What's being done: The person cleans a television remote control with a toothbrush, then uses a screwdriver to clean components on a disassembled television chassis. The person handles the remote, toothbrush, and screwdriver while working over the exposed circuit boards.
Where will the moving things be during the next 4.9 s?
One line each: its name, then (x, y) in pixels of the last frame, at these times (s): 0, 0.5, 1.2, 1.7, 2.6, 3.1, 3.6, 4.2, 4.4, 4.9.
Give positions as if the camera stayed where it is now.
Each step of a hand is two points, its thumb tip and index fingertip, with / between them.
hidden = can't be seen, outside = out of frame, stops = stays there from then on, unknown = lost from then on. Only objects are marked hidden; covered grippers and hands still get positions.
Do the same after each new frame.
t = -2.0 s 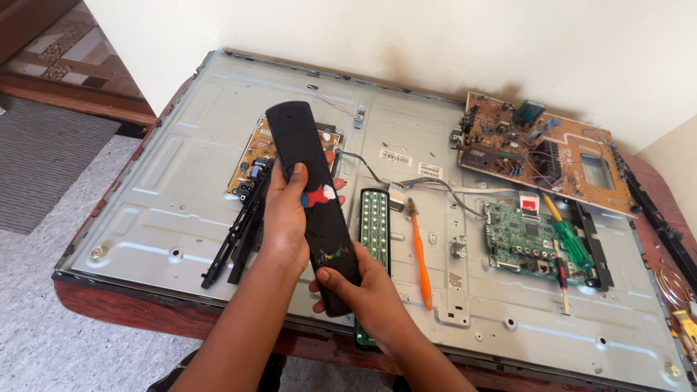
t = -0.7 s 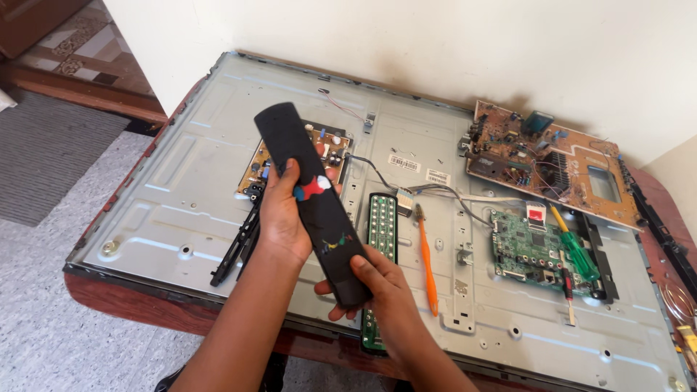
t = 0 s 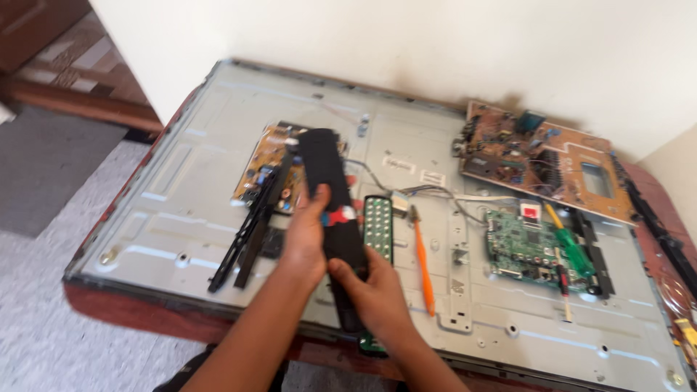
black TV remote control (keypad face): (338, 226) (319, 210) (345, 261) (332, 255) (369, 268) (362, 258) (365, 255) (369, 265) stops
left hand: (324, 180)/(330, 167) (259, 163)/(299, 157) (322, 168)/(334, 153) (299, 162)/(315, 152) (356, 188)/(357, 190) (364, 176)/(366, 179) (365, 172)/(366, 174) (374, 191)/(368, 180) (362, 193)/(366, 181) (358, 199)/(369, 181)
right hand: (330, 257)/(335, 245) (354, 286)/(350, 240) (361, 266)/(354, 245) (348, 269)/(343, 246) (373, 305)/(367, 291) (354, 306)/(355, 297) (362, 311)/(360, 297) (363, 311)/(362, 294) (362, 309)/(362, 293) (366, 307)/(368, 287)

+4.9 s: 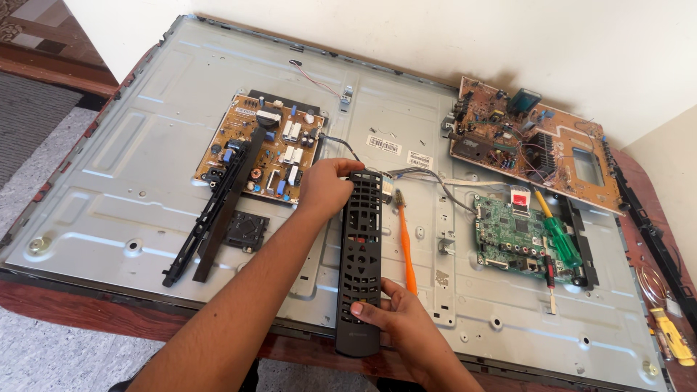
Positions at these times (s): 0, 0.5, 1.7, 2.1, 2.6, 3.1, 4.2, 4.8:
black TV remote control (keypad face): (360, 261) (359, 262) (359, 262) (359, 263) (360, 264) (362, 265) (342, 237) (307, 208)
left hand: (348, 186)/(360, 166) (350, 187)/(356, 172) (349, 190)/(361, 178) (355, 187)/(360, 172) (346, 271)/(334, 236) (354, 256)/(339, 248) (330, 174)/(356, 182) (275, 150)/(298, 155)
right hand: (355, 307)/(357, 283) (364, 300)/(362, 285) (362, 312)/(381, 253) (348, 364)/(372, 266) (385, 287)/(387, 249) (376, 283)/(378, 244) (361, 261)/(358, 233) (317, 289)/(354, 227)

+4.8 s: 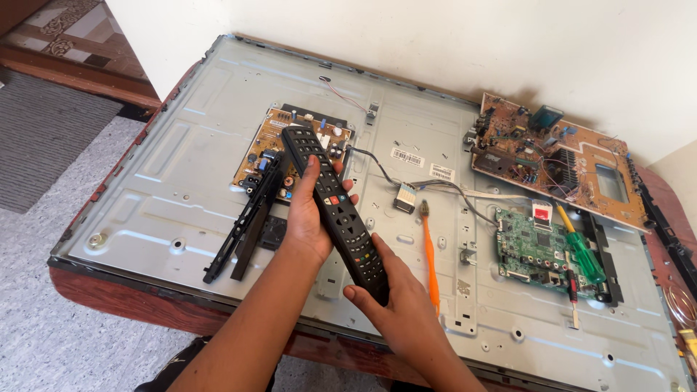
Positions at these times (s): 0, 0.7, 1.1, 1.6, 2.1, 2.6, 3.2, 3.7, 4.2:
black TV remote control (keypad face): (338, 213) (339, 215) (348, 228) (352, 238) (414, 299) (416, 300) (393, 263) (408, 245) (403, 238)
left hand: (310, 158)/(329, 163) (308, 161)/(333, 158) (317, 159)/(358, 161) (333, 162)/(371, 187) (428, 234)/(456, 275) (438, 238)/(452, 279) (375, 188)/(409, 211) (407, 210)/(421, 210) (392, 206)/(410, 218)
right hand: (345, 290)/(380, 233) (334, 304)/(375, 238) (361, 271)/(349, 265) (352, 278)/(346, 258) (476, 213)/(430, 210) (475, 213)/(432, 214) (432, 218)/(415, 203) (429, 227)/(409, 225) (423, 228)/(407, 223)

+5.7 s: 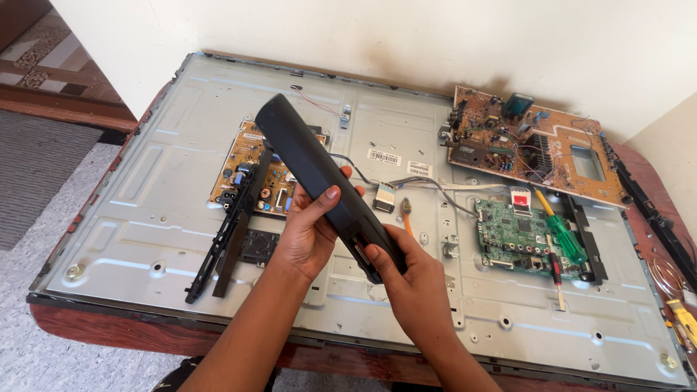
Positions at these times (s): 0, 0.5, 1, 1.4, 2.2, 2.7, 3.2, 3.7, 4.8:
black TV remote control (keypad face): (329, 189) (315, 180) (432, 213) (387, 294) (378, 296) (334, 250) (306, 237) (322, 213) (412, 253)
remote back shell with green circuit board: (329, 189) (315, 180) (432, 213) (387, 294) (378, 296) (334, 250) (306, 237) hidden hidden
left hand: (336, 190)/(330, 167) (310, 182)/(305, 161) (267, 169)/(365, 179) (415, 227)/(427, 223) (397, 215)/(395, 214) (277, 169)/(298, 177) (224, 175)/(262, 164) (298, 188)/(315, 187) (367, 218)/(408, 200)
right hand: (369, 249)/(377, 234) (363, 253)/(372, 224) (563, 207)/(546, 201) (445, 209)/(434, 214) (423, 216)/(410, 207) (339, 257)/(343, 237) (333, 280)/(322, 240) (327, 280)/(330, 225) (482, 201)/(474, 195)

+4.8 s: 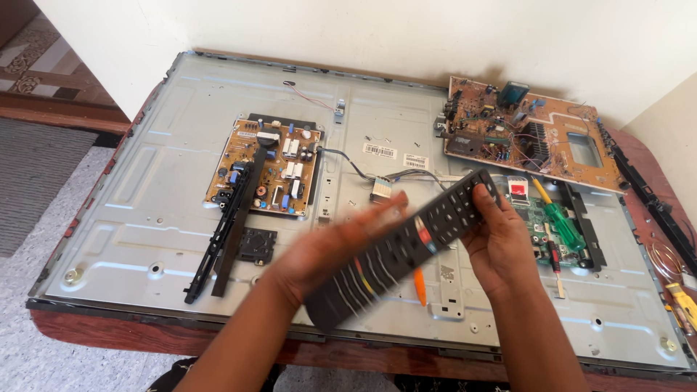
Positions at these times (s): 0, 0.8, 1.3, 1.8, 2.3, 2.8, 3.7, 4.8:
black TV remote control (keypad face): (408, 246) (335, 229) (354, 241) (351, 243) (363, 253) (367, 253) (373, 246) (332, 223)
orange toothbrush: (419, 281) (409, 248) (405, 201) (380, 198) (389, 189) (401, 183) (397, 179) (374, 215)
left hand: (361, 213)/(400, 192) (300, 178)/(347, 197) (332, 189)/(373, 215) (326, 192)/(369, 213) (341, 199)/(381, 222) (348, 198)/(388, 222) (356, 193)/(393, 220) (303, 171)/(352, 192)
right hand: (477, 191)/(469, 185) (406, 272)/(421, 238) (421, 226)/(409, 206) (400, 226)/(387, 187) (407, 216)/(395, 177) (420, 216)/(412, 175) (416, 212)/(411, 174) (406, 240)/(388, 202)

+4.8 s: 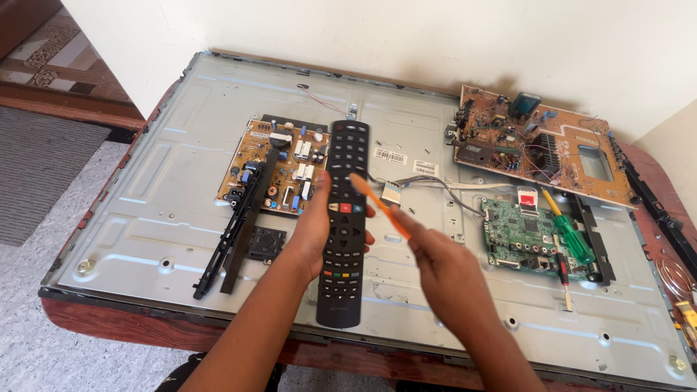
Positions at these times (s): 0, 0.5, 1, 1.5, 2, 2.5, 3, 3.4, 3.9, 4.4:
black TV remote control (keypad face): (344, 223) (348, 226) (356, 227) (363, 237) (322, 203) (339, 215) (362, 215) (344, 204) (337, 199) (313, 190)
orange toothbrush: (390, 217) (385, 229) (400, 213) (418, 192) (373, 245) (371, 249) (400, 207) (392, 221) (368, 257) (366, 239)
left hand: (318, 171)/(365, 194) (319, 169)/(374, 207) (334, 176)/(376, 201) (355, 186)/(387, 210) (288, 168)/(331, 173) (314, 182)/(353, 182) (345, 183)/(386, 203) (325, 173)/(366, 195) (310, 172)/(355, 180) (282, 165)/(334, 169)
right hand: (418, 244)/(401, 205) (421, 255)/(394, 215) (425, 242)/(405, 204) (442, 229)/(425, 187) (412, 264)/(376, 232) (411, 269)/(379, 240) (429, 244)/(404, 199) (423, 250)/(396, 213) (411, 269)/(372, 243) (406, 264)/(373, 228)

